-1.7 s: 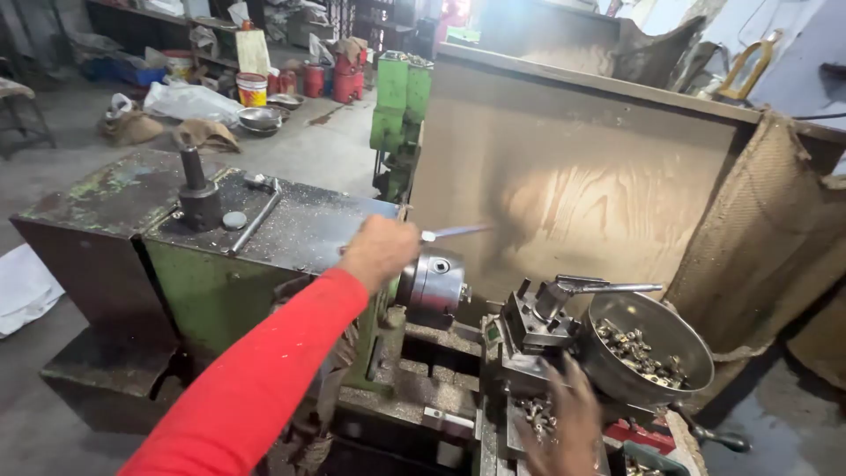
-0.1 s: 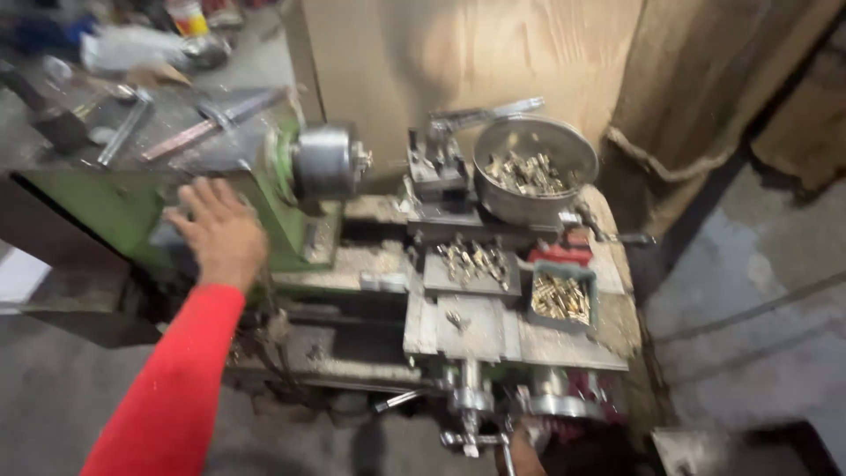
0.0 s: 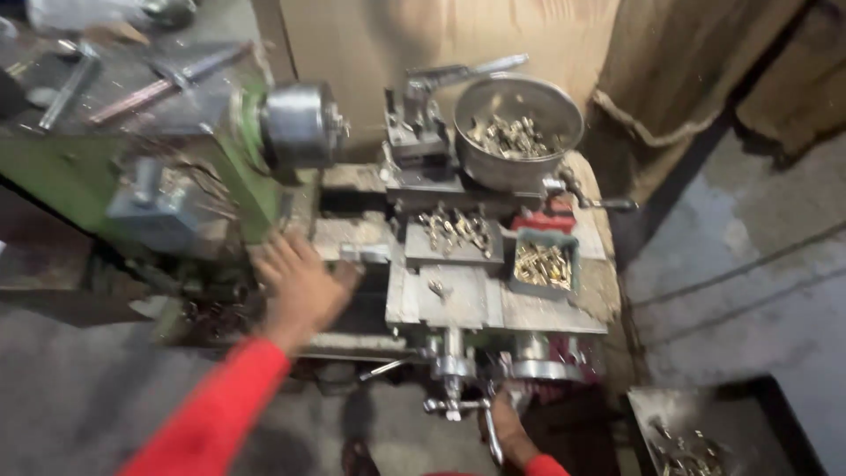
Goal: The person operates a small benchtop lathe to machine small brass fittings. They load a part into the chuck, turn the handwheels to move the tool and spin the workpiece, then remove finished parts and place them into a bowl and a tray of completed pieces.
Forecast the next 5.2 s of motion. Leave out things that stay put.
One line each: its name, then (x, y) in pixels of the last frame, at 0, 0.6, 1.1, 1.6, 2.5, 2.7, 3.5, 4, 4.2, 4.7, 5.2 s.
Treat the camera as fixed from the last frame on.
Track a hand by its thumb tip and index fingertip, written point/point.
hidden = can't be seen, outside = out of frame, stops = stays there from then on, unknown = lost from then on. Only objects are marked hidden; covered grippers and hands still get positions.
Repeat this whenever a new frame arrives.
large steel handwheel: (542, 369) (542, 369) (542, 369) (539, 373) (532, 381) (531, 378) (559, 377) (564, 373) (561, 370) (569, 367) (559, 369)
lathe carriage with tool post: (418, 136) (427, 144) (424, 145) (420, 144) (410, 142) (407, 140) (403, 138) (402, 136) (396, 135) stops
left hand: (355, 262)/(287, 227) (474, 416)/(441, 366) unknown
right hand: (489, 392)/(487, 407) (487, 423)/(515, 398) (494, 430)/(514, 411) unknown

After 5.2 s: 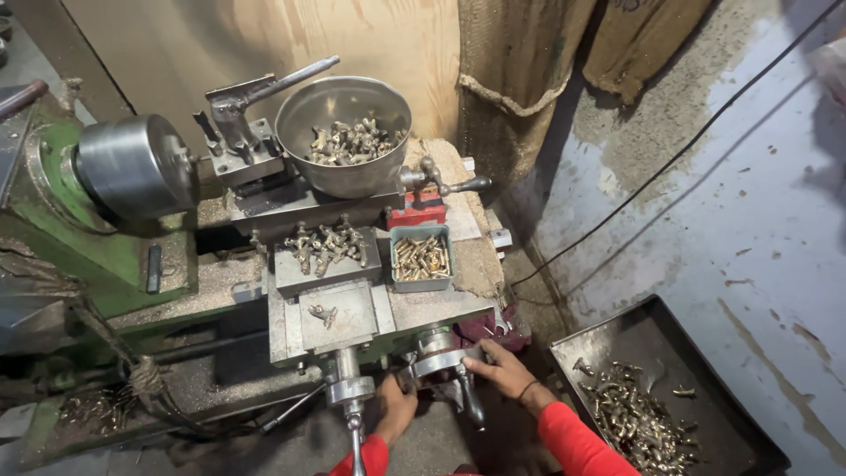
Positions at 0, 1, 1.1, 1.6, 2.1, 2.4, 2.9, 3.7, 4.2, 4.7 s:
left hand: (416, 383)/(406, 374) (417, 396)/(416, 369) (414, 398)/(413, 382) (413, 381)/(404, 361) (412, 383)/(407, 362) (413, 380)/(407, 367) (408, 383)/(404, 370) outside (390, 417)/(368, 405) (353, 411)/(353, 398)
right hand: (468, 362)/(480, 341) (460, 359)/(479, 334) (469, 357)/(478, 341) (457, 367)/(485, 343) (451, 370)/(480, 341) (458, 366)/(480, 340) (449, 373)/(463, 351) (409, 396)/(427, 381) (406, 401)/(423, 385) (413, 399)/(424, 353)

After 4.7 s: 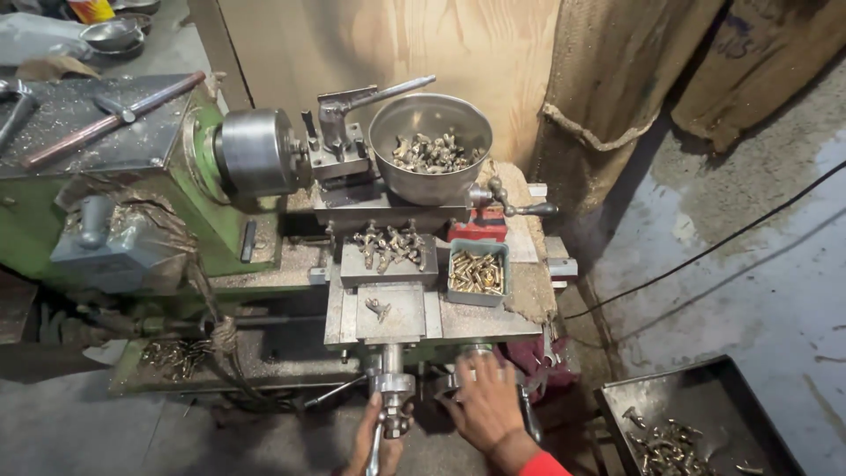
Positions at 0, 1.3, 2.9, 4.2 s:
small brass tee fitting: (378, 309) (378, 309) (380, 299) (475, 315)
left hand: (389, 400)/(389, 388) (408, 425)/(406, 379) (380, 448)/(386, 446) (470, 310)/(472, 290)
right hand: (448, 401)/(466, 359) (442, 438)/(457, 423) (375, 317)/(371, 297) (476, 329)/(490, 296)

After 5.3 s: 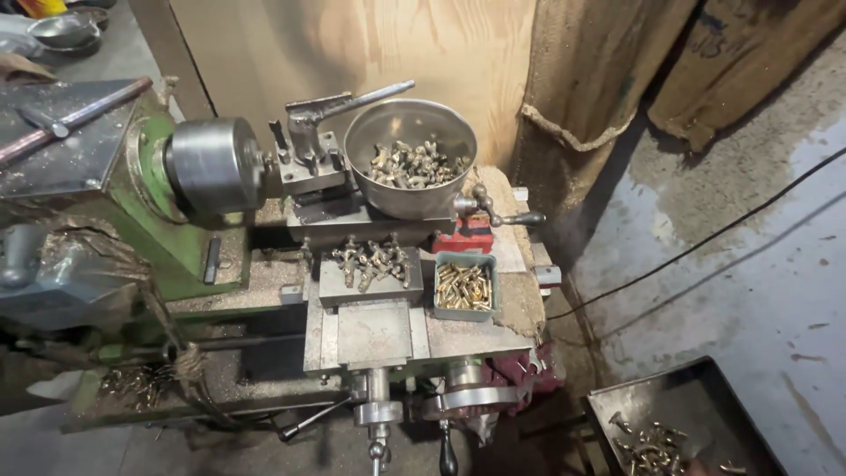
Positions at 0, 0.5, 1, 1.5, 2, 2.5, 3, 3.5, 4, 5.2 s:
steel lathe chuck: (217, 165) (217, 165) (217, 165) (217, 165) (217, 165) (217, 165) (217, 165) (217, 165) (217, 165) (216, 185)
large steel handwheel: (472, 401) (472, 401) (472, 401) (472, 401) (472, 401) (472, 401) (477, 408) (476, 416) (496, 409) (488, 418)
chrome ball crank handle: (378, 448) (378, 448) (378, 448) (378, 448) (378, 448) (415, 454) (398, 458) (403, 463) stops
lathe carriage with tool post: (312, 167) (312, 167) (312, 167) (312, 167) (312, 167) (312, 167) (316, 183) (318, 181) (347, 172) (339, 179)
small brass tee fitting: hidden hidden hidden (429, 163) (390, 332) (393, 325) stops
right hand: (641, 447)/(649, 431) (431, 172)/(425, 164) (417, 181)/(415, 179) (433, 170)/(432, 153) (391, 352)/(383, 335) (505, 398)/(522, 380) (488, 450)/(533, 423) (483, 431)/(491, 443) (475, 437)/(496, 426) (430, 451)/(449, 452)

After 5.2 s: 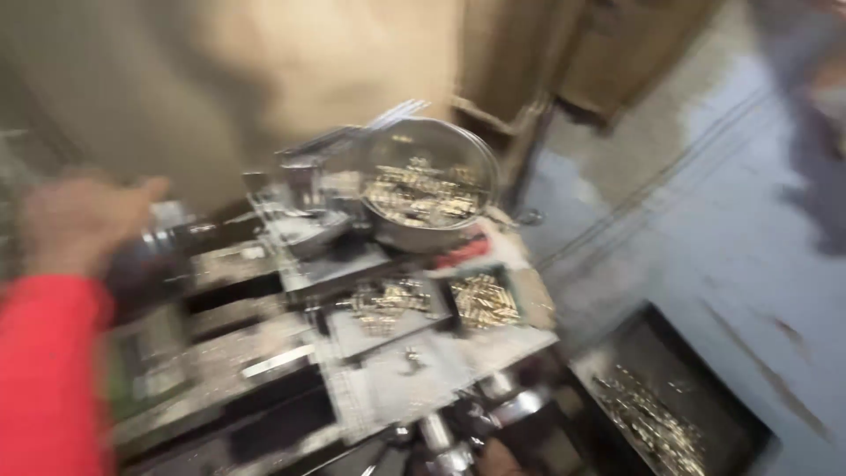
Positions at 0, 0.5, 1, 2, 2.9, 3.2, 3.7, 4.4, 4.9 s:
T-handle chuck key: hidden hidden hidden outside (85, 191) (83, 210) (13, 184) (108, 152) (77, 223)
steel lathe chuck: (143, 258) (144, 254) (145, 247) (106, 246) (138, 258) stops
small brass tee fitting: (198, 231) (198, 231) (198, 231) (198, 231) (198, 231) (198, 231) (198, 231) (198, 231) (228, 246)
small brass tee fitting: (412, 360) (412, 360) (412, 360) (412, 360) (412, 360) (415, 360) (419, 359) (433, 343) (425, 371)
right hand: (466, 460)/(482, 452) (490, 456)/(504, 435) (512, 418)/(520, 408) outside (122, 205)/(96, 171) (155, 245)/(110, 191) (399, 385)/(406, 353) (421, 350)/(422, 316) (419, 378)/(416, 349)

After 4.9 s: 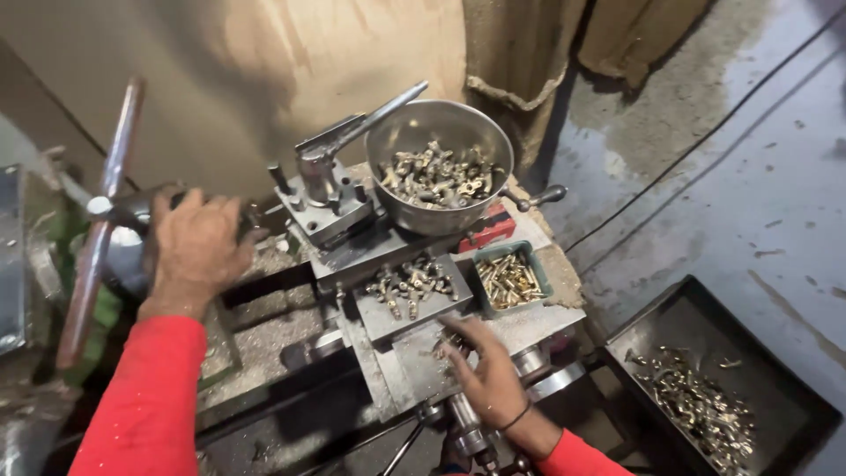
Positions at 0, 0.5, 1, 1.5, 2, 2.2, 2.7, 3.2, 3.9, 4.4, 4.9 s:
T-handle chuck key: (100, 212) (100, 212) (123, 162) (106, 159) (108, 158) (111, 211) (124, 188) (110, 192) outside outside outside
small brass tee fitting: (251, 233) (415, 319) hidden hidden hidden hidden hidden (426, 358) stops
small brass tee fitting: (449, 345) (446, 314) (342, 309) (253, 226) (243, 227) (238, 227) (243, 225) (235, 224) (221, 221) stops
left hand: (253, 241)/(237, 209) (389, 352)/(406, 328) (133, 185)/(110, 151) (134, 180)/(93, 164) (139, 179)/(100, 166) (138, 218)/(113, 187) (99, 220)/(84, 193) (122, 232)/(81, 202) outside outside outside
right hand: (443, 350)/(438, 322) (451, 326)/(450, 310) (339, 318)/(338, 303) (267, 218)/(266, 213) (248, 218)/(244, 215) (246, 220)/(242, 217) (253, 219)/(251, 218) (163, 213)/(177, 182) (400, 226)/(415, 191) (445, 203)/(458, 187) (410, 175)/(406, 150)

